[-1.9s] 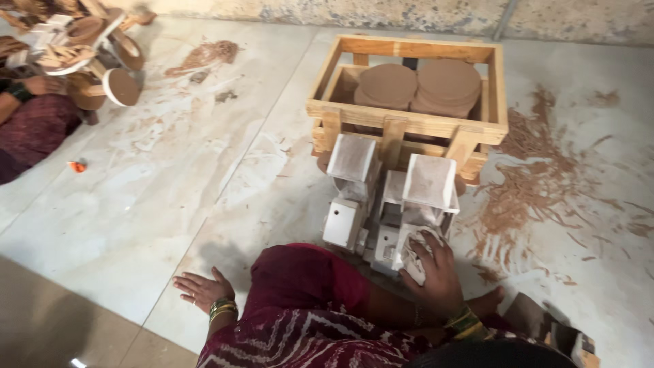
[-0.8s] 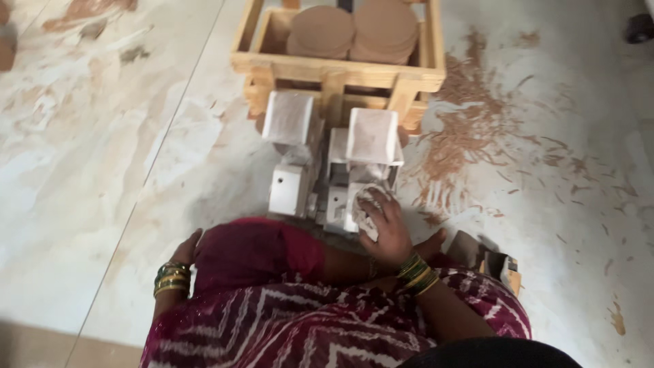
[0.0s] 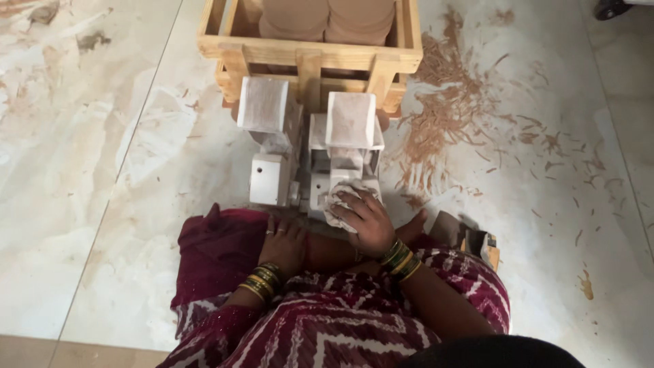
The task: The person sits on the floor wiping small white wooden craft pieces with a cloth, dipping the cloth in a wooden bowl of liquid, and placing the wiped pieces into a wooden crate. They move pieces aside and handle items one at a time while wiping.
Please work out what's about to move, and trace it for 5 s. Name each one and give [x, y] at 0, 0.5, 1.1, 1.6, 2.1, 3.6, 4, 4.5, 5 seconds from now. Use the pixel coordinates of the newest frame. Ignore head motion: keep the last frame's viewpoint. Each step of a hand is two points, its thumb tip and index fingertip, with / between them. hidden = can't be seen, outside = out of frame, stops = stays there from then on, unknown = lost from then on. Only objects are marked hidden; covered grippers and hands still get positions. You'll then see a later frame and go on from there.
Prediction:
crumpled off-white cloth: [344, 204] [332, 210] [332, 244] [334, 244] [331, 243] [331, 245] [351, 228] [331, 203] [344, 197]
left hand: [303, 248]/[303, 227] [138, 213]/[102, 203] [209, 229]/[199, 216] [217, 256]/[199, 234] [155, 264]/[115, 241] [233, 263]/[231, 250] [342, 281]/[344, 286] [344, 263]/[349, 268] [346, 267]/[353, 272]
right hand: [352, 220]/[332, 203] [337, 223]/[316, 212] [327, 252]/[330, 237] [329, 251]/[333, 236] [327, 250]/[331, 236] [329, 253]/[329, 238] [341, 236]/[348, 216] [331, 223]/[316, 205] [345, 227]/[336, 189]

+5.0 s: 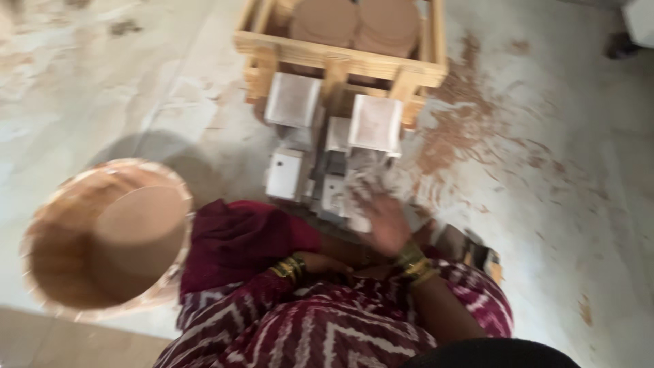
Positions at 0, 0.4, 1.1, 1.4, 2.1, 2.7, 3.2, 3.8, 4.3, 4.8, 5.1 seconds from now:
crumpled off-white cloth: [360, 201] [362, 189] [376, 186] [377, 211] [352, 226] [375, 253] [372, 239] [271, 147] [294, 183] [286, 149] [297, 179]
white wooden toy truck: [290, 138] [290, 138] [290, 138] [290, 138] [290, 138] [290, 138] [290, 138] [282, 127] stops
left hand: [351, 273]/[356, 279] [353, 269]/[354, 285] [347, 268]/[351, 283] [346, 269]/[352, 284] [346, 266]/[357, 269] [342, 257]/[351, 248] [302, 196]/[249, 165] [293, 194]/[268, 167] [291, 185]/[264, 162] stops
right hand: [356, 232]/[353, 192] [356, 210]/[348, 186] [363, 195]/[387, 169] [372, 222]/[386, 201] [365, 248]/[347, 226] [366, 259]/[373, 244] [372, 240]/[376, 230] [259, 160]/[254, 143] [291, 196]/[297, 179] [287, 158]/[294, 142] [294, 180]/[296, 168]

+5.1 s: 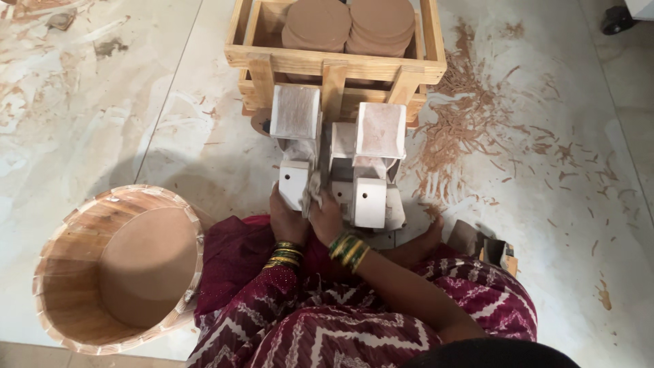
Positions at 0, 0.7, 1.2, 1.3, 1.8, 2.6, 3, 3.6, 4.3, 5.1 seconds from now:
crumpled off-white cloth: [313, 194] [357, 215] [357, 219] [374, 204] [395, 249] [386, 254] [386, 251] [385, 256] stops
white wooden toy truck: [295, 147] [297, 147] [301, 150] [301, 151] [302, 145] [186, 114] [197, 123] [227, 121] stops
white wooden toy truck: hidden hidden hidden hidden hidden [304, 158] [304, 158] [304, 158] [288, 150] [238, 142]
left hand: [310, 199]/[278, 181] [314, 205]/[277, 181] [315, 205]/[279, 182] [314, 207]/[279, 184] [320, 189]/[265, 162] [230, 144]/[198, 147] [226, 151]/[199, 154] [275, 148]/[237, 134] [287, 189]/[269, 163] [251, 174]/[226, 157]
right hand: [311, 196]/[311, 183] [354, 235]/[349, 212] [357, 236]/[348, 219] [367, 219]/[364, 197] [392, 250]/[401, 245] [383, 245]/[396, 252] [382, 244]/[391, 244] [378, 243]/[390, 247] [381, 248]/[387, 241] [379, 247]/[388, 242]

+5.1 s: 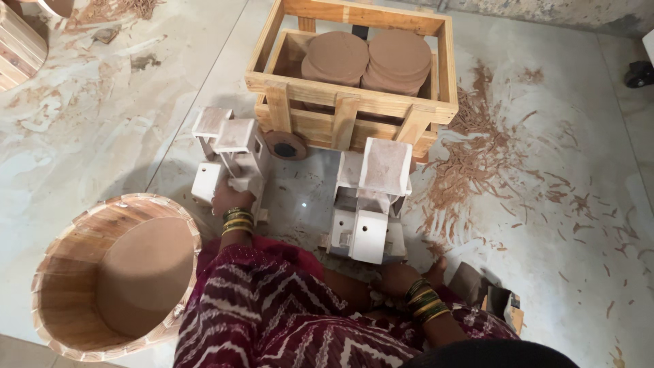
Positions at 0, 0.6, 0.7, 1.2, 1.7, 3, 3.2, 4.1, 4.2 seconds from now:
crumpled off-white cloth: [376, 293] [375, 291] hidden hidden hidden [374, 286] [370, 284] [366, 281] [366, 280]
white wooden toy truck: [241, 164] outside outside [300, 18] [299, 19] [296, 29] stops
white wooden toy truck: [378, 199] [378, 199] [378, 199] [378, 199] [378, 199] [365, 196] [355, 164] [335, 9] [337, 13]
left hand: [251, 196]/[228, 176] [283, 46]/[252, 18] [297, 24]/outside [300, 52]/[278, 27] [303, 57]/[297, 40] [372, 246]/[347, 203] [362, 223]/[337, 181] [343, 48]/[323, 22] [343, 50]/[325, 22]
right hand: [372, 284]/[383, 279] [369, 279]/[375, 292] [367, 282]/[376, 277] [365, 277]/[370, 274] [368, 278]/[372, 271] [372, 289]/[375, 285] stops

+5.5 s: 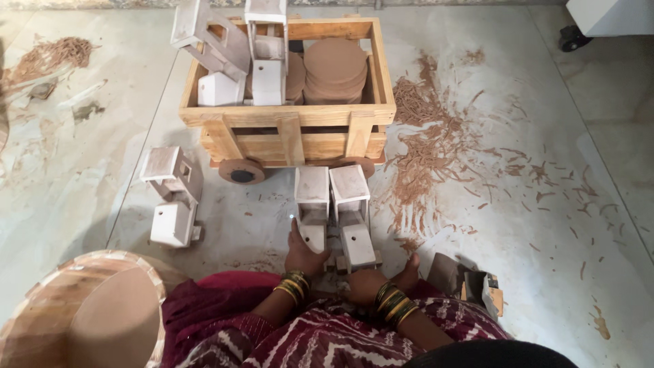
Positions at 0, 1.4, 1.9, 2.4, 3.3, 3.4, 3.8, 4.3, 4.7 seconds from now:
crumpled off-white cloth: [344, 293] [347, 293] [346, 294] [340, 292] [368, 235] [388, 240] [473, 224] [470, 213] [463, 216]
round slatted wooden tub: [87, 319] [87, 319] [87, 319] [87, 319] [87, 319] [87, 319] [70, 354] [45, 354] outside
white wooden toy truck: [312, 210] [200, 210] [209, 202] [212, 206] [210, 213] stops
white wooden toy truck: [354, 217] [354, 217] [354, 217] [354, 217] [358, 226] [365, 232] [454, 216] [473, 212] [463, 205]
left hand: [331, 252]/[292, 220] [206, 235]/[185, 227] [225, 227]/[201, 218] [234, 235]/[196, 219] [148, 282]/[125, 270] [120, 310]/[100, 300] [164, 356]/[155, 345] [119, 357]/[93, 351] outside
right hand: [341, 293]/[353, 289] [343, 292]/[348, 279] [342, 294]/[346, 280] [335, 293]/[336, 279] [357, 248]/[365, 230] [373, 245]/[376, 231] [454, 227]/[456, 225] [452, 227]/[478, 216] [449, 224]/[473, 210]

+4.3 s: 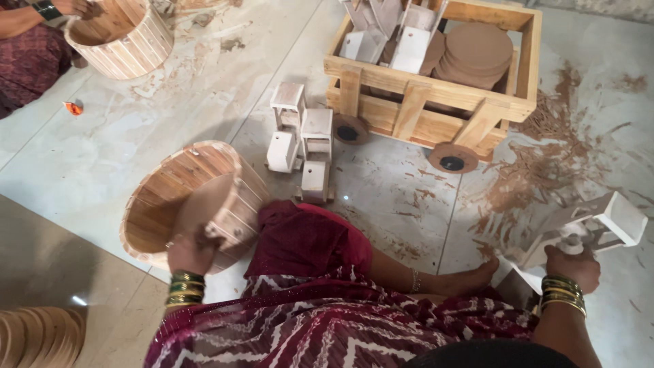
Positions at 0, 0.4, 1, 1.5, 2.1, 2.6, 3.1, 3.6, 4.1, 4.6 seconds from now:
crumpled off-white cloth: [572, 240] [563, 241] [502, 225] [538, 232] [532, 221] [502, 223] [535, 205] [481, 238] [503, 183] [546, 216]
round slatted wooden tub: [194, 210] [177, 206] [269, 189] [500, 234] [504, 221] [468, 233] [467, 241] [465, 225] [453, 221] [453, 224]
white wooden toy truck: [577, 240] [569, 229] [583, 244] stops
left hand: [224, 239]/[208, 228] [161, 200]/[147, 213] [183, 179]/[173, 179] [430, 173]/[414, 173] [461, 168]/[437, 171] [457, 167]/[440, 181] [443, 174]/[429, 186] [466, 166]/[449, 181] [464, 161]/[447, 178] [465, 166]/[445, 184]
right hand: [545, 247]/[580, 247] [543, 243]/[577, 239] [485, 226]/[510, 215] [538, 231]/[544, 228] [535, 225]/[547, 222] [479, 234]/[488, 216] [531, 208]/[530, 203] [457, 260]/[466, 233] [477, 203]/[481, 174] [539, 223]/[542, 215]

